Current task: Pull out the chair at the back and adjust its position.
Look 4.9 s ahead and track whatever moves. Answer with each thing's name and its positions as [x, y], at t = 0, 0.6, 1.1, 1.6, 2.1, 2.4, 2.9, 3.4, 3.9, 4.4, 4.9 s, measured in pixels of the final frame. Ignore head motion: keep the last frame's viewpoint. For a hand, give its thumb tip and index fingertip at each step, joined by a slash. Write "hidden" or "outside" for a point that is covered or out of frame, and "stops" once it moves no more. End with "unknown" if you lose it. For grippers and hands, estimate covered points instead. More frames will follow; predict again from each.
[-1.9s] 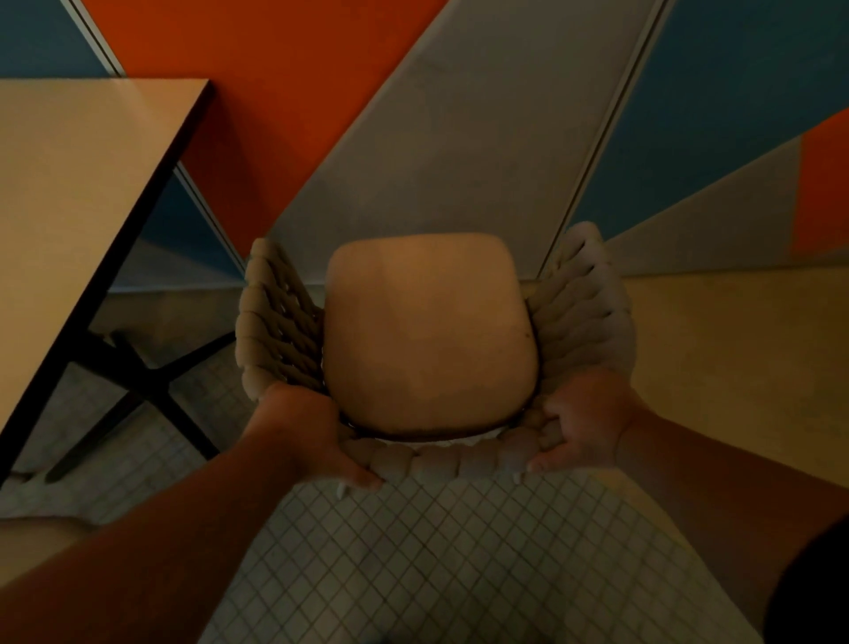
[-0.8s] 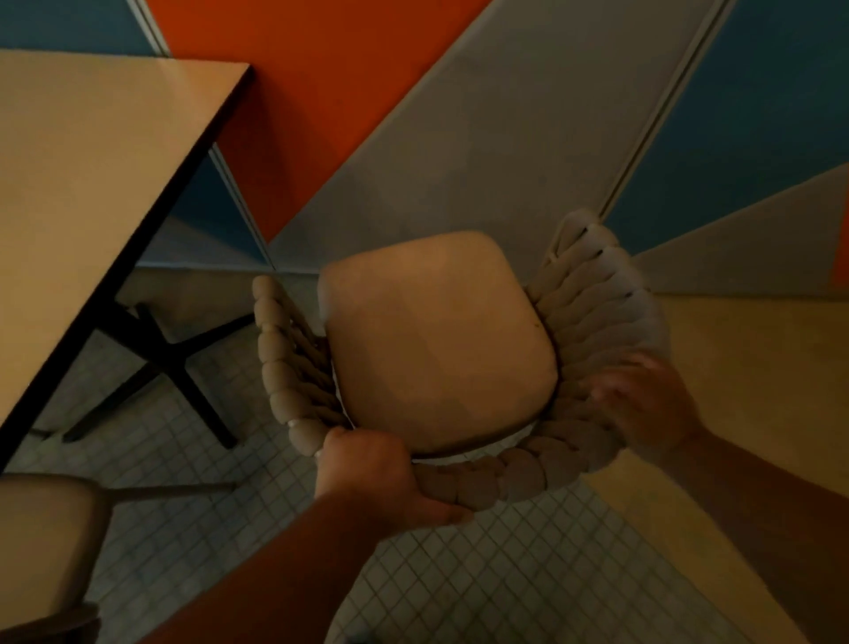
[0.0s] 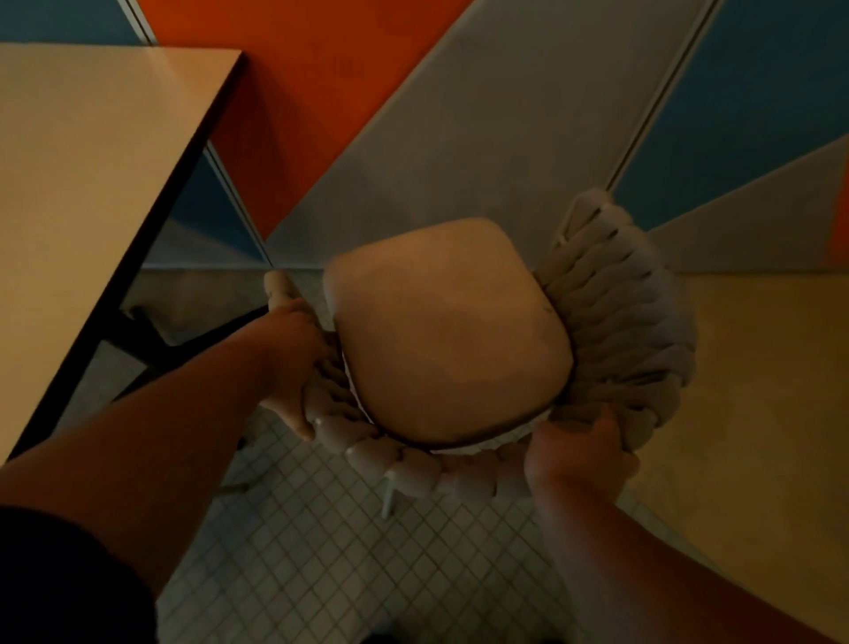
woven gray chair with beige seat: [464, 352] [461, 349] [449, 340] [452, 335] [456, 325] [460, 321] [458, 323] [455, 301] [470, 289] stops
left hand: [326, 440]/[357, 386] [351, 452]/[343, 412] [428, 494]/[381, 445] [523, 488]/[451, 450] [552, 460]/[475, 451] [563, 470]/[481, 439] [482, 466]/[412, 443] [495, 420]/[423, 406] [617, 435]/[441, 275] [632, 309]/[466, 178] [571, 190]/[442, 133]
right hand: [550, 421]/[609, 406] [573, 401]/[626, 380] [579, 346]/[628, 315] [604, 309]/[632, 271] [600, 275]/[628, 240] [620, 337]/[690, 357] [573, 401]/[559, 405] [559, 361]/[572, 366] [813, 425]/[821, 276] outside/[766, 141] [731, 72]/[643, 50]

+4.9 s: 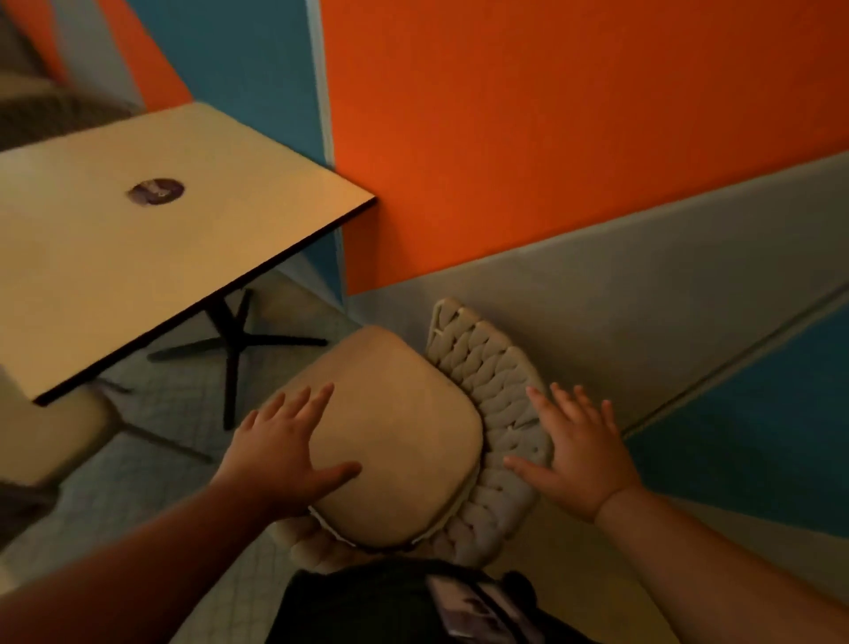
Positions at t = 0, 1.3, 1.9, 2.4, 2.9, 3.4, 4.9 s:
woven gray chair with beige seat: [418, 438] [418, 438] [412, 447] [387, 417] [345, 387] [353, 388] [359, 383]
left hand: [362, 458]/[324, 372] [464, 513]/[382, 523] [418, 560]/[356, 582] [377, 508]/[322, 530] [322, 461]/[267, 479] [341, 458]/[285, 488] [421, 436]/[380, 443]
right hand: [508, 455]/[530, 381] [528, 391]/[507, 341] [519, 392]/[522, 376] [486, 358]/[490, 345] [440, 319]/[445, 312] [450, 325]/[456, 314] [469, 368]/[465, 342]

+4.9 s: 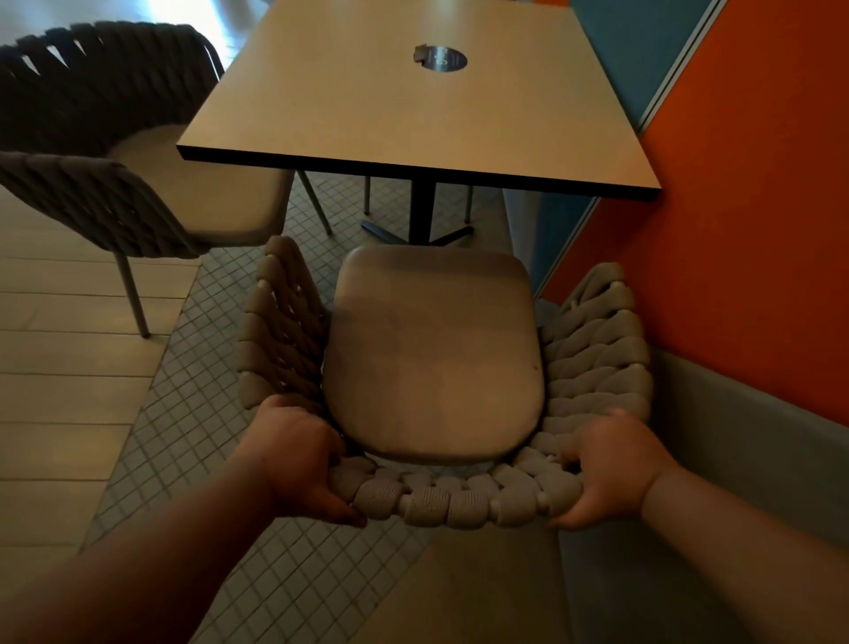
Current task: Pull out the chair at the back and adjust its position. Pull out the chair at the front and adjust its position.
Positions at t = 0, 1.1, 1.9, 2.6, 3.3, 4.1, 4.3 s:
woven gray chair with beige seat: [438, 380] [186, 130] stops
left hand: [372, 517]/[350, 461] [381, 459]/[349, 355] outside outside outside outside outside
right hand: [545, 515]/[586, 476] [507, 480]/[564, 338] outside/[437, 456] outside outside outside outside

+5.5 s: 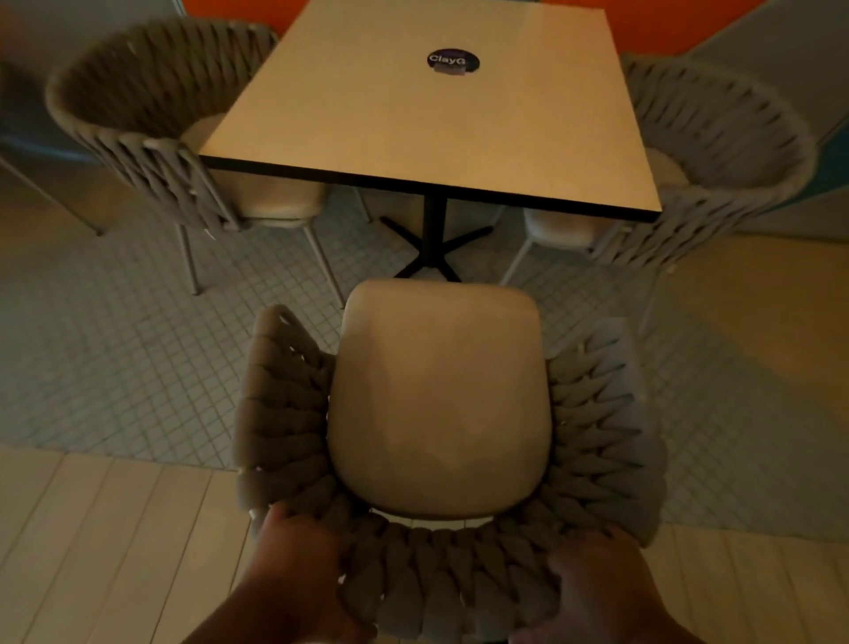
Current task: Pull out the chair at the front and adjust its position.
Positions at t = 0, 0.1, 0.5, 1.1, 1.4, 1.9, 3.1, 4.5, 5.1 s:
woven gray chair with beige seat: [442, 445] [439, 438] [428, 385] [427, 386] [432, 394] [430, 369] stops
left hand: [369, 617]/[375, 544] [364, 581]/[373, 521] [354, 510]/[340, 459] [297, 421]/[236, 385] [298, 438]/[254, 402] [314, 429]/[248, 394] [267, 480]/[223, 357] outside outside
right hand: outside/[540, 579] [532, 583]/[548, 581] [476, 523]/[519, 484] [562, 430]/[617, 404] [574, 437]/[620, 418] [551, 435]/[621, 412] [500, 507]/[528, 348] outside outside

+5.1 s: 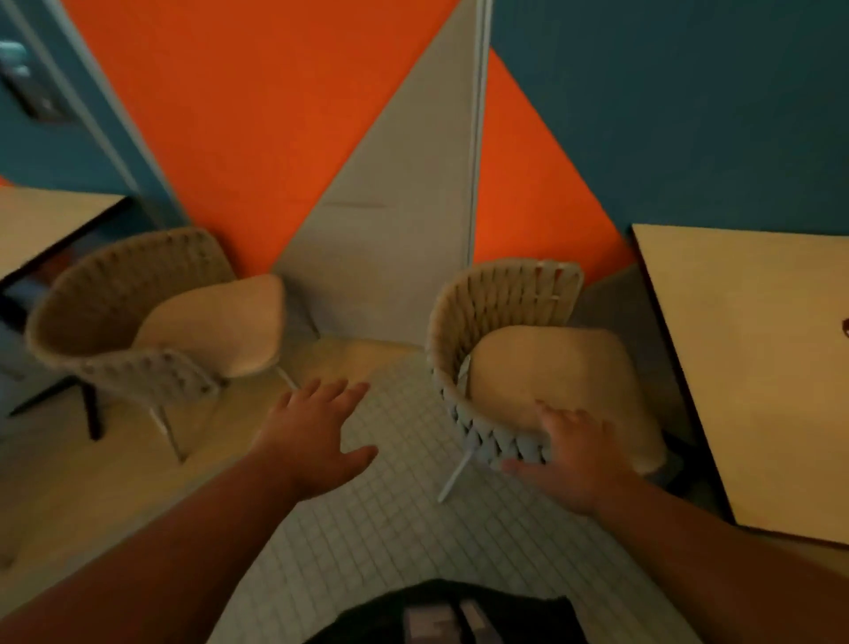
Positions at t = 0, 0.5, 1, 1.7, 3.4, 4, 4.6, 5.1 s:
woven gray chair with beige seat: [531, 372] [531, 372] [531, 372] [531, 372] hidden [539, 342] [537, 327] [534, 324]
left hand: [380, 444]/[365, 371] [443, 296]/[453, 256] [458, 235]/[489, 220] [473, 271]/[510, 265] unknown
right hand: [502, 455]/[535, 396] [513, 348]/[562, 321] [498, 290]/[568, 307] [464, 331]/[525, 370] unknown

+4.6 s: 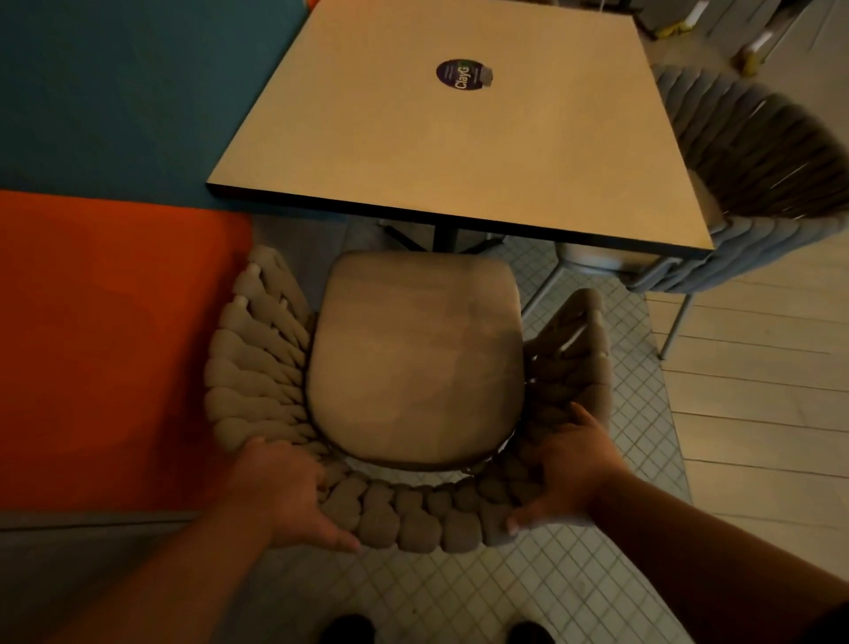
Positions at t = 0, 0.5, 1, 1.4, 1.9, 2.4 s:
woven gray chair with beige seat: [414, 392] [414, 396] [408, 383] [410, 390] [413, 394] [441, 456]
left hand: [367, 547]/[315, 494] [359, 556]/[316, 498] [344, 531]/[310, 472] [434, 542]/[422, 502] [467, 556]/[424, 517] [398, 437]/[343, 301]
right hand: [501, 527]/[514, 461] [502, 539]/[523, 482] [493, 516]/[522, 468] [550, 411]/[599, 347] [546, 420]/[607, 356] [575, 433]/[635, 314]

